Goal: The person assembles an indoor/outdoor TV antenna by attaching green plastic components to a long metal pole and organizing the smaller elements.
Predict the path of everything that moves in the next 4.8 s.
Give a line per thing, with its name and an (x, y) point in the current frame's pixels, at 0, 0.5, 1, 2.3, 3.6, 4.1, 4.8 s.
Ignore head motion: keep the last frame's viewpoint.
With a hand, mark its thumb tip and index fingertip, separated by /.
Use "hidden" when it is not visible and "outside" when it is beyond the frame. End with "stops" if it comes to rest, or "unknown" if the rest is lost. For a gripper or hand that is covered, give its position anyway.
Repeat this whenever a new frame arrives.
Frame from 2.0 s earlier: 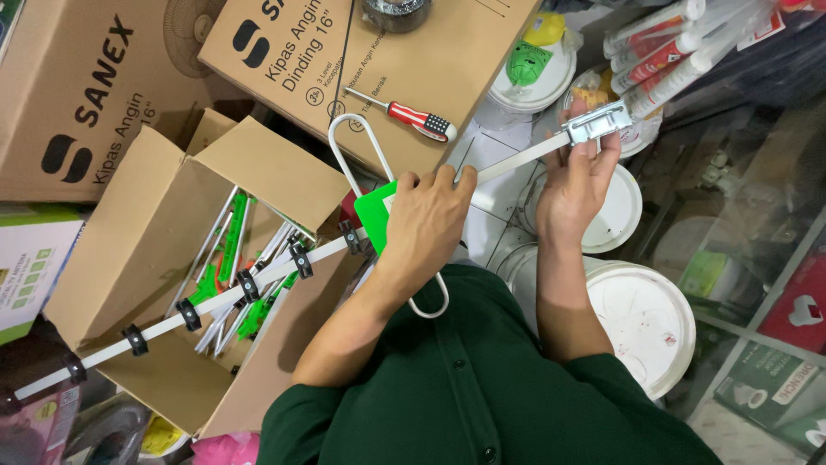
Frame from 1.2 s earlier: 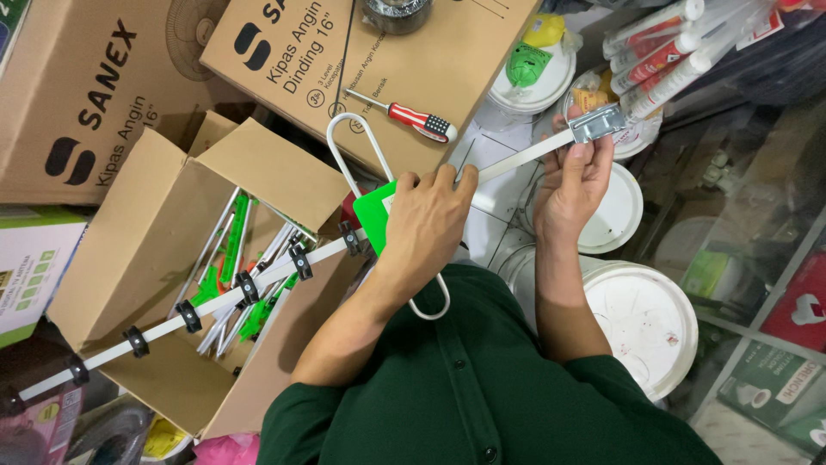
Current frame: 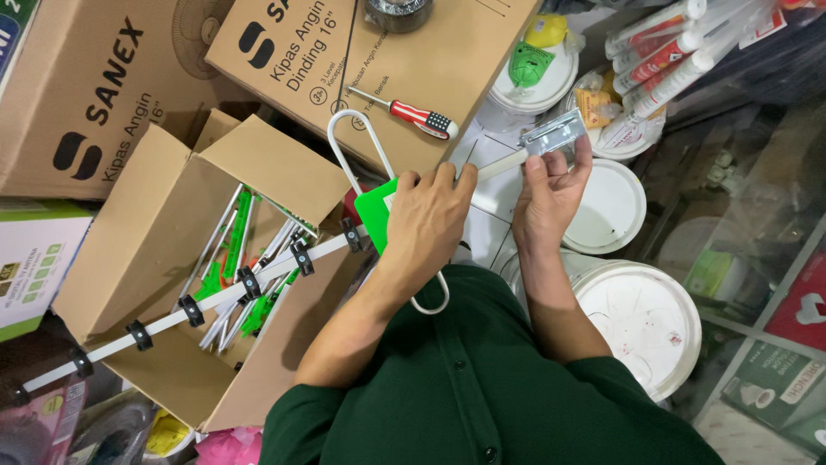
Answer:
silver metal mounting clamp: (552, 134) (533, 150) (521, 157) (507, 152) (507, 148) (515, 145) (537, 122)
left hand: (454, 200)/(466, 168) (456, 198)/(464, 171) (490, 208)/(474, 147) (463, 173)/(458, 147) (473, 172)/(468, 131) (484, 176)/(494, 126) (468, 171)/(479, 121)
right hand: (532, 160)/(582, 132) (524, 168)/(573, 130) (533, 165)/(549, 144) (529, 152)/(526, 139) (534, 144)/(530, 133) (536, 143)/(534, 127) (547, 125)/(559, 106)

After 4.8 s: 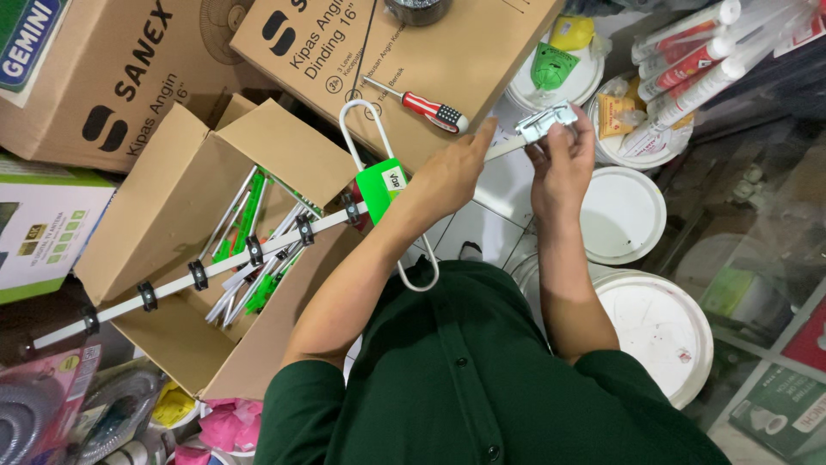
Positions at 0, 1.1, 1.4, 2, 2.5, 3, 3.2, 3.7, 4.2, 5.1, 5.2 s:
long antenna pole with green box and loop: (352, 213) (302, 177) (300, 179) (280, 171) stops
silver metal mounting clamp: (546, 123) (451, 79) (440, 71) stops
short metal bar with black clips and green cap: hidden hidden hidden (248, 295) (248, 295) (248, 295) (248, 295) (248, 295) (250, 290) (182, 318) (185, 317)
short metal bar with black clips: hidden (256, 251) (256, 251) (256, 251) (256, 251) (256, 251) (256, 251) (256, 251) (241, 263) (215, 258) (214, 255)
left hand: (474, 167)/(488, 118) (411, 124)/(410, 102) (421, 121)/(412, 91) (448, 187)/(439, 142) (297, 293)/(269, 252) (200, 302)/(180, 272) (212, 289)/(196, 264) (260, 314)/(257, 304) (255, 302)/(246, 291) (194, 347)/(181, 309) (195, 345)/(184, 309)
right hand: (556, 127)/(570, 108) (463, 96)/(470, 79) (464, 130)/(475, 100) (443, 178)/(443, 133) (329, 261)/(321, 226) (248, 275)/(226, 254) (255, 268)/(235, 257) (293, 245)/(293, 246) (290, 260)/(288, 256) (271, 288)/(273, 266) (273, 285)/(272, 265)

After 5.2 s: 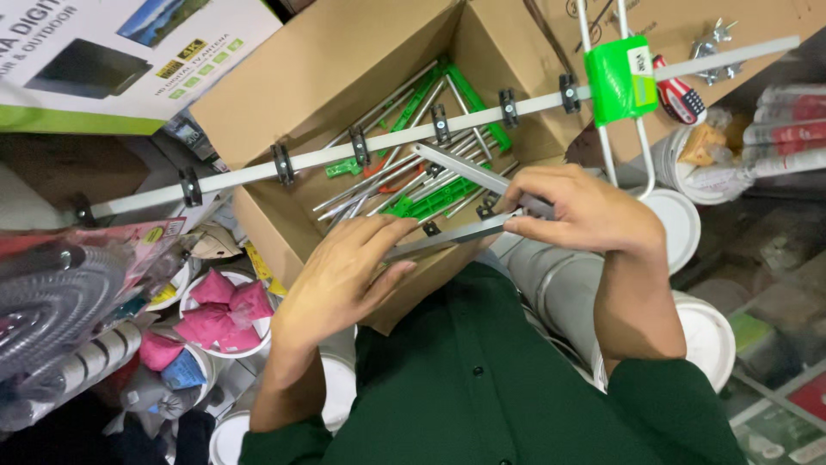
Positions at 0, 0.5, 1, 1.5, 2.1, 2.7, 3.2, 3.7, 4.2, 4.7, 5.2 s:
short metal bar with black clips and green cap: (447, 238) (475, 239) (495, 218) (650, 146) (668, 119) (710, 134) (695, 134) (663, 160) (674, 165) (631, 194) (570, 133)
short metal bar with black clips: (483, 177) (482, 192) (561, 139) (795, 156) (814, 169) outside (814, 136) (749, 156) (705, 168) (652, 194) (615, 137)
left hand: (408, 269)/(410, 224) (453, 254)/(449, 214) (487, 234)/(481, 204) (682, 213)/(680, 169) (662, 152)/(676, 139) (690, 151)/(711, 150) (680, 161)/(690, 152) (655, 174)/(659, 174) (673, 186)/(667, 163) (638, 218)/(620, 191) (587, 136)/(563, 110)
right hand: (511, 231)/(508, 207) (514, 239)/(509, 225) (560, 229)/(569, 214) (688, 223)/(712, 216) (719, 213)/(732, 207) (780, 201)/(778, 163) (740, 181)/(752, 148) (716, 181)/(702, 166) (688, 194)/(683, 176) (636, 211)/(639, 194) (602, 183)/(613, 158)

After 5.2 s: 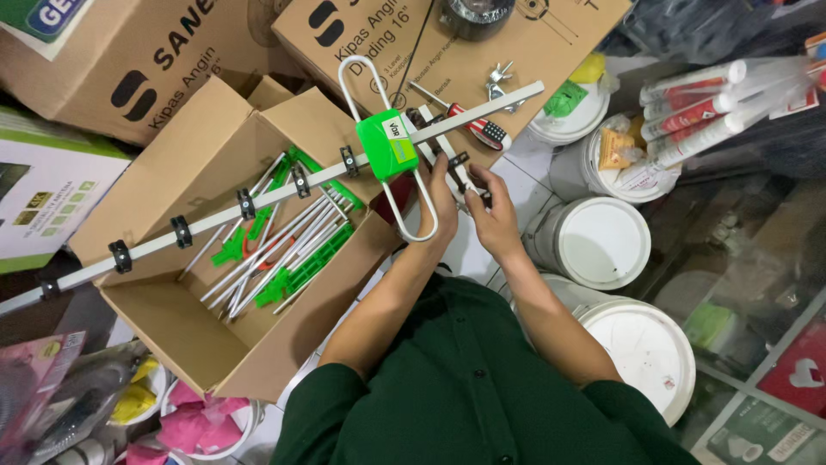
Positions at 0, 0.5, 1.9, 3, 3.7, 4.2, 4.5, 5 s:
short metal bar with black clips and green cap: (432, 158) (428, 142) (439, 138) stops
short metal bar with black clips: (453, 156) (448, 139) (448, 91) stops
green plastic bracket: (274, 292) (274, 292) (274, 292) (274, 292) (274, 292) (270, 283) (267, 278) (254, 280)
left hand: (441, 158)/(421, 139) (455, 169)/(428, 145) (542, 252)/(529, 201) (209, 317)/(199, 290) (221, 300)/(216, 279) (229, 299)/(223, 281) (231, 302)/(221, 283) (211, 304)/(200, 300)
right hand: (468, 195)/(472, 171) (460, 184)/(470, 159) (581, 310)/(567, 232) (269, 285)/(229, 268) (303, 304)/(311, 294) (291, 294)/(300, 283) (281, 286)/(291, 274) (236, 288)/(238, 270)

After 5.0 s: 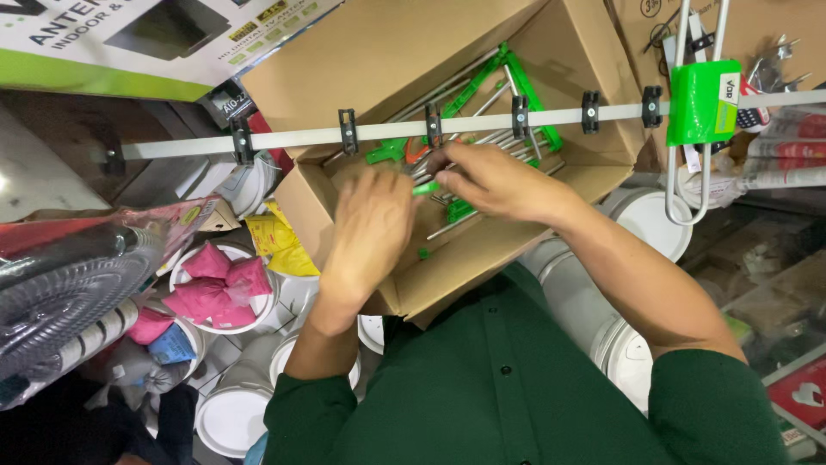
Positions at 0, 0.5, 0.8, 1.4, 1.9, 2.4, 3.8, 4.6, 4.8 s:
long antenna pole with green box and loop: (652, 108) (652, 108) (652, 108) (652, 108) (652, 108) (652, 108) (652, 108) (652, 108) (633, 115)
green plastic bracket: (422, 189) (404, 180) (406, 178) (408, 179) (479, 245) (698, 280) (637, 182) (614, 169) (611, 158)
green plastic bracket: (387, 152) (387, 155) (391, 154) (437, 179) (505, 215) (763, 248) (757, 155) (815, 143) (789, 133)
left hand: (421, 199)/(407, 191) (386, 191)/(385, 180) (397, 188)/(391, 172) (404, 193)/(396, 176) (499, 266)/(520, 239) (774, 301)/(808, 281) (685, 180)/(680, 139) (668, 156)/(663, 130) (660, 140)/(657, 123)
right hand: (443, 190)/(439, 172) (440, 191)/(422, 169) (424, 179)/(404, 157) (417, 170)/(397, 150) (539, 232)/(537, 201) (785, 272)/(795, 258) (787, 156)/(803, 137) (802, 133)/outside (781, 123)/(802, 94)

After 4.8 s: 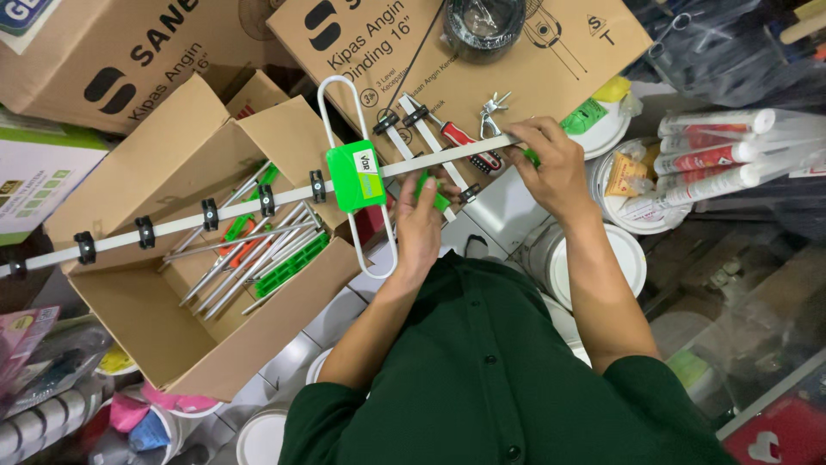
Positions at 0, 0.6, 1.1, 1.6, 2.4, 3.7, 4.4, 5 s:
long antenna pole with green box and loop: (316, 189) (325, 198) (329, 193) (329, 196) (331, 198) stops
green plastic bracket: (432, 194) (434, 205) (444, 200) (444, 201) (443, 204) (447, 206) hidden hidden
green plastic bracket: (530, 156) (560, 162) (575, 158) (502, 185) (456, 179) stops
left hand: (429, 181)/(432, 164) (435, 185)/(439, 167) (433, 175)/(448, 165) (435, 178)/(447, 167) (421, 180)/(449, 171) (435, 182)/(450, 172) (452, 188)/(451, 173) (455, 189)/(455, 175)
right hand: (508, 152)/(507, 126) (531, 170)/(522, 149) (556, 155)/(553, 138) (524, 175)/(527, 158) (480, 177)/(481, 164) (443, 167)/(436, 150) (464, 178)/(462, 151) (468, 178)/(471, 176)

